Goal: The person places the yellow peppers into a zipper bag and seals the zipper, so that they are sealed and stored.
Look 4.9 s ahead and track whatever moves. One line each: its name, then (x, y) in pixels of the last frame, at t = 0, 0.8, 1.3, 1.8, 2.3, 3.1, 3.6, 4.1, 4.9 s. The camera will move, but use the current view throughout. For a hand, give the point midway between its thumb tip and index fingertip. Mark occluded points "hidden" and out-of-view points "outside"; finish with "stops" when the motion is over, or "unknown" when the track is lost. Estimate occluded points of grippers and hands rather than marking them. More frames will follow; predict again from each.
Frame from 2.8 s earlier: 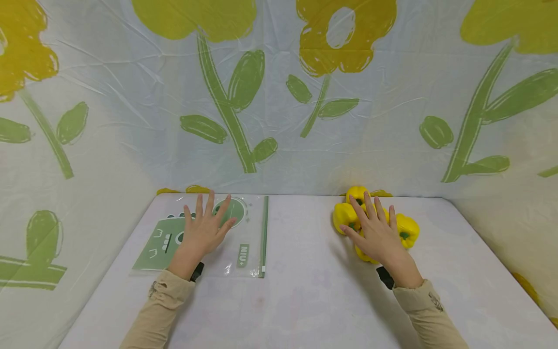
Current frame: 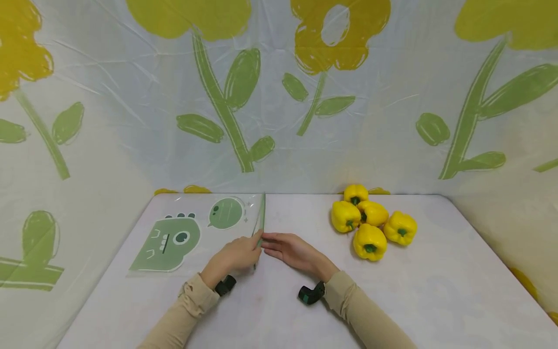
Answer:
yellow bell pepper: (344, 216) (344, 216) (344, 216) (343, 213) (330, 208) (323, 202) (277, 189) (266, 209) (264, 217)
left hand: (261, 240) (258, 251) stops
right hand: (270, 238) (270, 236) (307, 201) (338, 199) (330, 206) (323, 202) (281, 192) (272, 209) (267, 218)

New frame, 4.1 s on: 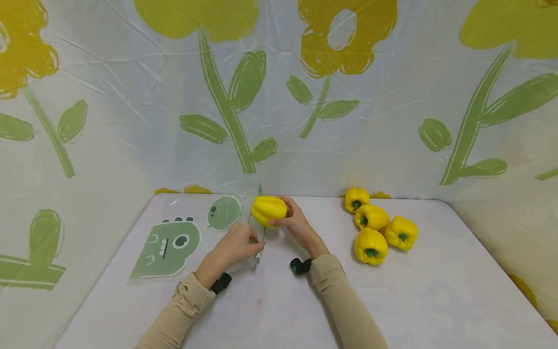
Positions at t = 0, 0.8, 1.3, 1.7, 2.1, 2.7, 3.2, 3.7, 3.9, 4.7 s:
yellow bell pepper: (269, 210) (268, 219) (257, 219) (255, 214) (250, 211) (242, 206) stops
yellow bell pepper: (371, 246) (371, 246) (371, 246) (371, 246) (371, 246) (371, 246) (371, 246) (367, 242) (363, 241) (305, 205)
right hand: (273, 210) (269, 219) (262, 218) (261, 215) (260, 221) (287, 209) (375, 237) (373, 246) (368, 245) (307, 208)

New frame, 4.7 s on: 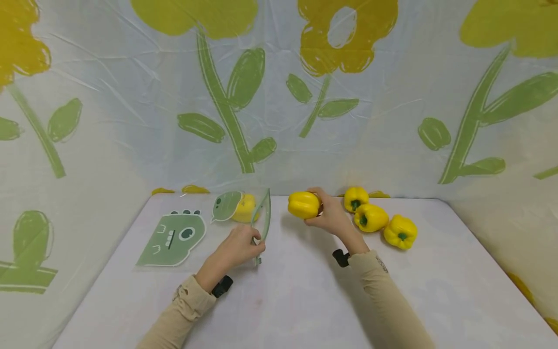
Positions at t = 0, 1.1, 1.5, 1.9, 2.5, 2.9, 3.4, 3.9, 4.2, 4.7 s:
yellow bell pepper: (304, 205) (269, 214) (259, 210) (256, 209) (251, 208) stops
yellow bell pepper: (371, 217) (371, 217) (371, 217) (371, 217) (371, 217) (371, 217) (371, 217) (369, 217) (366, 220) (357, 219)
right hand: (307, 207) (271, 215) (263, 212) (263, 211) (261, 209) (271, 202) (357, 184) (376, 219) (371, 220) (356, 218)

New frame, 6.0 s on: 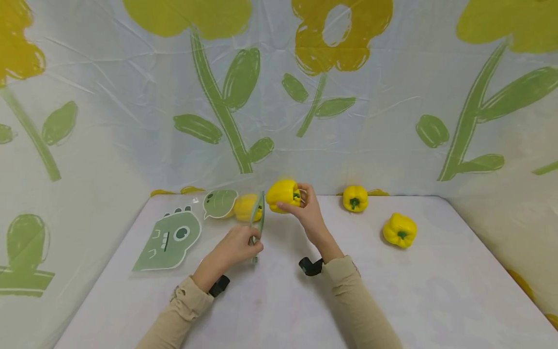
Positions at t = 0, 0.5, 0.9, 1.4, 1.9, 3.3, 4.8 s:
yellow bell pepper: (284, 196) (265, 225) (264, 230) (254, 228) (250, 228) (233, 228) (233, 228)
yellow bell pepper: (400, 231) (400, 231) (400, 231) (400, 231) (400, 231) (400, 231) (382, 194)
right hand: (287, 196) (266, 224) (270, 224) (264, 230) (267, 231) (344, 194) (386, 195)

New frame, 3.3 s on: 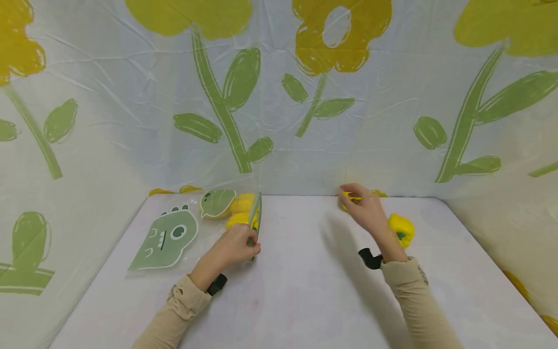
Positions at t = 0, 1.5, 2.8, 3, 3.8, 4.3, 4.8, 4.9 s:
yellow bell pepper: (400, 231) (381, 194) (272, 222) (270, 223) (257, 227) (258, 226) (252, 227) (251, 227)
right hand: (342, 194) (385, 195) (278, 223) (274, 224) (265, 225) (280, 225) (272, 228) (271, 229)

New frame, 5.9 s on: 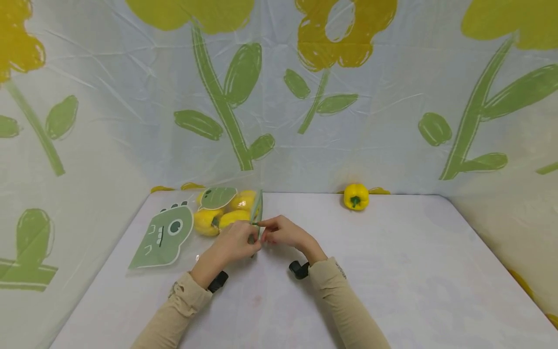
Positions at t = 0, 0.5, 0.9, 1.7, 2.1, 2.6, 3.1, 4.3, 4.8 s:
yellow bell pepper: (356, 197) (356, 197) (355, 195) (351, 199) (347, 207) (344, 211) (340, 211) (337, 213) (320, 209)
right hand: (263, 232) (285, 207) (352, 179) (349, 200) (347, 209) (347, 214) (345, 213) (337, 210) (319, 201)

